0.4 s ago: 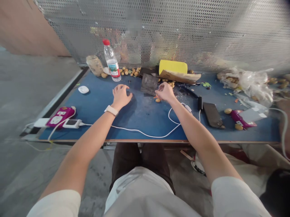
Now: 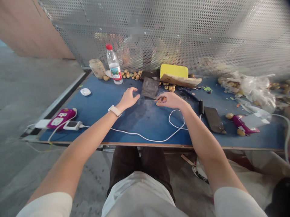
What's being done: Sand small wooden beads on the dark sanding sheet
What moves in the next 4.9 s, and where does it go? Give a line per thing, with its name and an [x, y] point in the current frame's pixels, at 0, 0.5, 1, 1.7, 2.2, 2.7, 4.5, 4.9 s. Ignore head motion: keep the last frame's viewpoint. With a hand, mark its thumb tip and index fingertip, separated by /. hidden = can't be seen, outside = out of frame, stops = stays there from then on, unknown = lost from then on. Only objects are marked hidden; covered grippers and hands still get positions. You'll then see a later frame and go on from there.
black smartphone: [214, 120] [214, 120] [214, 120] [214, 120] [214, 120] [214, 120] [217, 103] [210, 104]
dark sanding sheet: [150, 88] [147, 89] [143, 104] [147, 106] [147, 107] [146, 106] [148, 104] [149, 105]
small wooden bead: [158, 100] [158, 96] [154, 97] [155, 104] [153, 105] [149, 106] [146, 107] [146, 107]
left hand: [137, 95]/[137, 90] [139, 93]/[143, 89] [136, 102]/[140, 99] [149, 115]/[149, 103] [148, 114]/[148, 100] stops
right hand: [157, 104]/[156, 102] [156, 98]/[155, 97] [152, 99]/[152, 97] [153, 105]/[152, 105] [151, 106]/[149, 106] [149, 107]/[145, 107] [211, 104]/[217, 102] [205, 110]/[210, 103]

